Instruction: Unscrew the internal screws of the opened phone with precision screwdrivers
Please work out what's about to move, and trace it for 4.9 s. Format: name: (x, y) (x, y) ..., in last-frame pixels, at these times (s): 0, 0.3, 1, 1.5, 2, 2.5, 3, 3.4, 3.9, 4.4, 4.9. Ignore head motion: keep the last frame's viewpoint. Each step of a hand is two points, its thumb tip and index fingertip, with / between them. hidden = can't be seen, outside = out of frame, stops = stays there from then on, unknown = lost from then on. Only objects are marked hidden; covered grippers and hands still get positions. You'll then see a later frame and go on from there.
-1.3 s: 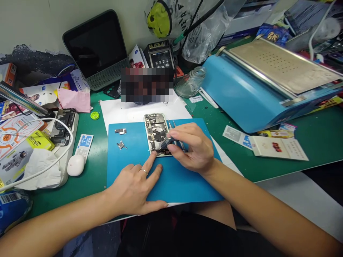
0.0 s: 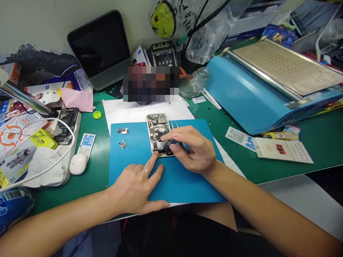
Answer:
dark gray precision screwdriver: (169, 143) (171, 145) (171, 145) (175, 138) (174, 138) (180, 142) (163, 164) (155, 165) (181, 134) (183, 138) (163, 157)
left hand: (169, 206)/(161, 168) (169, 205)/(161, 167) (169, 205)/(161, 167) (167, 205)/(160, 166) (168, 206)/(161, 167) (168, 206)/(161, 167) (170, 209)/(165, 180) (172, 208)/(164, 182) (148, 158)/(144, 151) stops
right hand: (170, 144)/(170, 137) (168, 148)/(172, 139) (169, 147)/(170, 142) (167, 142)/(177, 128) (168, 142)/(185, 128) (171, 147)/(189, 134) (165, 168)/(164, 168) (158, 169)/(157, 170) (176, 138)/(190, 126) (173, 141)/(195, 120) (155, 157)/(169, 151)

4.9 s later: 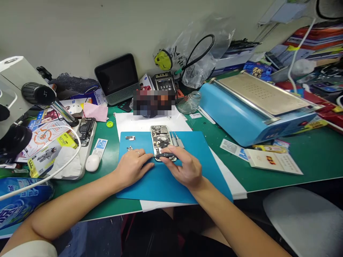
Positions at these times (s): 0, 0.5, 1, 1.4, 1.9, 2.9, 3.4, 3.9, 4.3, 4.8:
left hand: (154, 163)/(152, 157) (153, 161)/(152, 160) stops
right hand: (160, 158)/(170, 148) (162, 159)/(171, 148) (160, 160)/(171, 145) (161, 157)/(173, 145) (162, 156)/(174, 144) (162, 154)/(174, 142) (162, 157)/(175, 144) (162, 157)/(174, 143) stops

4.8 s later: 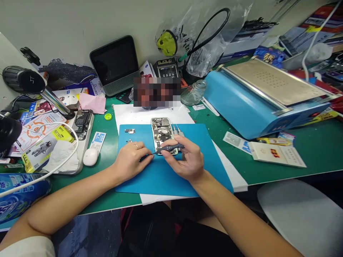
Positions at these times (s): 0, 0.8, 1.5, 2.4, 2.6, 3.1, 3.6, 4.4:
dark gray precision screwdriver: (169, 148) (169, 147) (170, 146) (170, 146) (170, 146) (175, 142) (173, 143) (185, 135)
right hand: (161, 151)/(174, 136) (161, 151)/(174, 134) (164, 149)/(177, 133) (162, 150)/(174, 134) (162, 150)/(173, 133) (166, 146)/(180, 128) (165, 147)/(176, 130) (177, 139)/(199, 119)

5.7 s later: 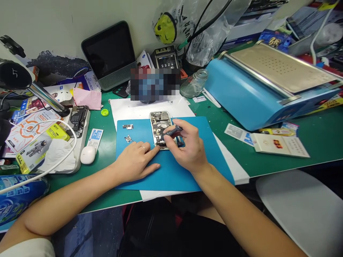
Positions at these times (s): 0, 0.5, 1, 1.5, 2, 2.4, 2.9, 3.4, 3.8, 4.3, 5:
dark gray precision screwdriver: (173, 132) (172, 132) (173, 132) (171, 133) (168, 135) (165, 135) (164, 133) (162, 132) (161, 133) (161, 133) (164, 132)
right hand: (165, 138)/(172, 121) (165, 138)/(172, 121) (166, 138)/(173, 121) (164, 139)/(171, 121) (163, 139)/(167, 123) (164, 139)/(162, 124) (161, 138)/(161, 125) (162, 137)/(159, 123) (164, 136)/(160, 124) stops

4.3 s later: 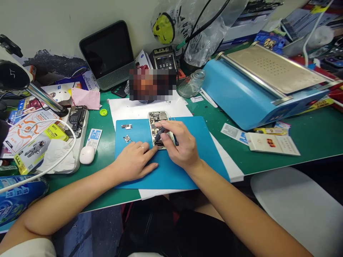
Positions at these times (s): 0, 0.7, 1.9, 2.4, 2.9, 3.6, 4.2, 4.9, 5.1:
dark gray precision screwdriver: (160, 133) (162, 132) (163, 132) (168, 131) (195, 119) (184, 123) (182, 123) stops
right hand: (162, 136)/(159, 124) (159, 135)/(160, 126) (161, 137)/(160, 126) (161, 138)/(170, 120) (190, 122)/(193, 117) (181, 125)/(176, 122) (183, 123)/(179, 119) (183, 145)/(186, 142) (184, 145)/(186, 145)

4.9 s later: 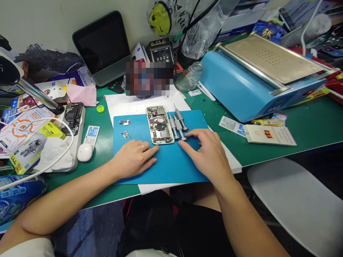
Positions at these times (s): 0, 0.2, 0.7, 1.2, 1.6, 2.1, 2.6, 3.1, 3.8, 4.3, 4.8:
silver precision screwdriver: (178, 125) (178, 125) (180, 126) (184, 127) (187, 134) (190, 152) (186, 136) (171, 130) (179, 106) (178, 106) (179, 113)
left hand: (156, 160)/(156, 149) (157, 160)/(155, 151) (157, 159)/(155, 149) (157, 159)/(156, 149) (156, 158)/(155, 150) (155, 158)/(155, 150) (156, 159)/(155, 151) (156, 159)/(156, 151) (172, 139)/(163, 123) (165, 136)/(161, 127) (167, 135)/(163, 131)
right hand: (181, 140)/(184, 136) (182, 140)/(184, 139) (184, 141)/(186, 140) (188, 139)/(187, 131) (192, 146)/(195, 138) (195, 143)/(195, 137) (177, 140)/(184, 119) (164, 134)/(167, 115) (177, 117)/(184, 92) (179, 110)/(187, 87) (178, 115)/(186, 94)

